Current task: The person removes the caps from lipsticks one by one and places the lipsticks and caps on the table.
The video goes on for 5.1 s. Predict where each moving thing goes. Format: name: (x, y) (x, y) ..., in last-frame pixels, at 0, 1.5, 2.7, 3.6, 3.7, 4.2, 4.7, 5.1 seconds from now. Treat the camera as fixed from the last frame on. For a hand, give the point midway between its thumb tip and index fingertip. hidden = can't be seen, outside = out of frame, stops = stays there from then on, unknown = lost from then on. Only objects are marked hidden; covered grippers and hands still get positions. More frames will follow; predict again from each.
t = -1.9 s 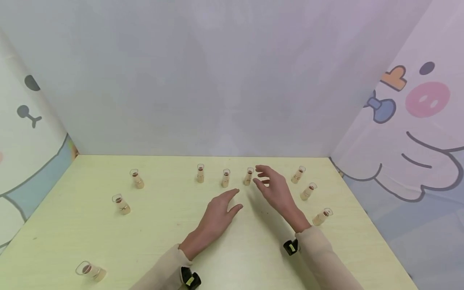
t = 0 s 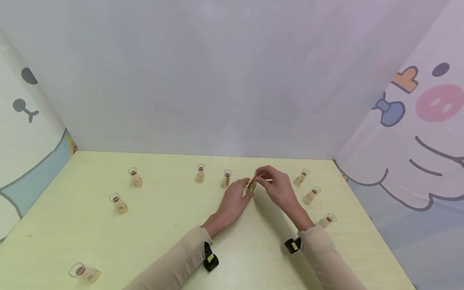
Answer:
gold lipstick tube: (252, 185) (245, 195) (223, 216) (218, 212) (217, 212) (216, 216) stops
clear lipstick cap: (255, 178) (251, 190) (231, 212) (226, 208) (226, 208) (225, 212) stops
left hand: (252, 188) (247, 201) (225, 224) (220, 219) (220, 220) (217, 224) stops
right hand: (256, 176) (254, 188) (233, 214) (228, 210) (228, 210) (228, 215) stops

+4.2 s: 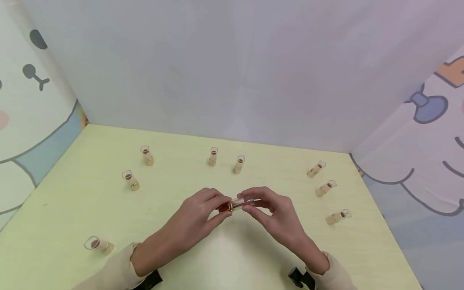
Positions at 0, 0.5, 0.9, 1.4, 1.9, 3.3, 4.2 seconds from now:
gold lipstick tube: (231, 205) (231, 207) (232, 207) (228, 205) (229, 206) (222, 205) (219, 206)
clear lipstick cap: (241, 202) (241, 204) (243, 204) (238, 202) (239, 203) (251, 199) (249, 195)
left hand: (231, 213) (231, 216) (233, 215) (228, 214) (230, 215) (220, 215) (218, 215)
right hand: (243, 205) (243, 206) (245, 206) (240, 204) (241, 206) (256, 200) (252, 198)

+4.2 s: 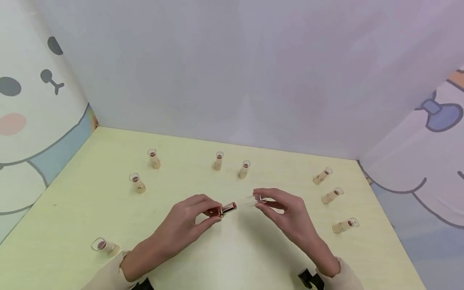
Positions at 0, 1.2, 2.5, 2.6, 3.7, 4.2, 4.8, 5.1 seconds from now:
clear lipstick cap: (253, 200) (254, 210) stops
left hand: (222, 220) (224, 216) (225, 210) (224, 210) (223, 216) (221, 216) (219, 215) (217, 210)
right hand: (256, 203) (252, 214) (267, 204) (269, 201) (252, 170) (246, 167) stops

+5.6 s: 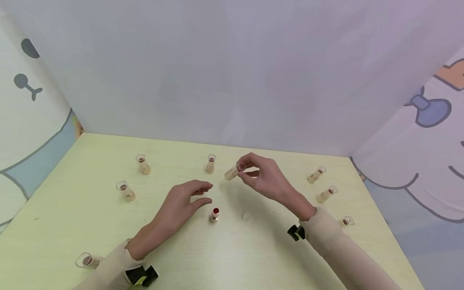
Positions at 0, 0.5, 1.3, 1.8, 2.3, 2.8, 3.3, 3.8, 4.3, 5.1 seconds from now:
gold lipstick tube: (233, 172) (224, 185) (224, 190) (225, 190) (225, 191) (225, 192) (224, 193) (224, 191) (224, 191) (223, 186)
clear lipstick cap: (238, 168) (232, 180) (233, 186) (235, 187) (235, 189) (236, 190) (235, 191) (236, 190) (237, 190) (249, 183)
left hand: (211, 197) (219, 192) (223, 197) (222, 198) (221, 201) (220, 200) (220, 199) (220, 198) (220, 197) (215, 193)
right hand: (238, 173) (230, 186) (231, 189) (234, 191) (235, 194) (235, 195) (235, 195) (235, 194) (236, 194) (250, 186)

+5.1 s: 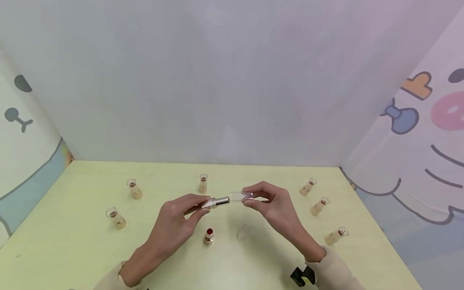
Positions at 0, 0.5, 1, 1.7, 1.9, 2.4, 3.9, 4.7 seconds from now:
gold lipstick tube: (215, 202) (213, 199) (212, 198) (212, 198) (210, 198) (204, 201) (182, 234) (180, 241)
clear lipstick cap: (241, 197) (247, 198) (255, 208) (259, 226) stops
left hand: (208, 210) (206, 208) (205, 207) (204, 206) (203, 205) (197, 209) (178, 243) (176, 250)
right hand: (243, 200) (248, 203) (255, 215) (260, 234) (260, 235) (259, 236) (218, 184) (197, 181)

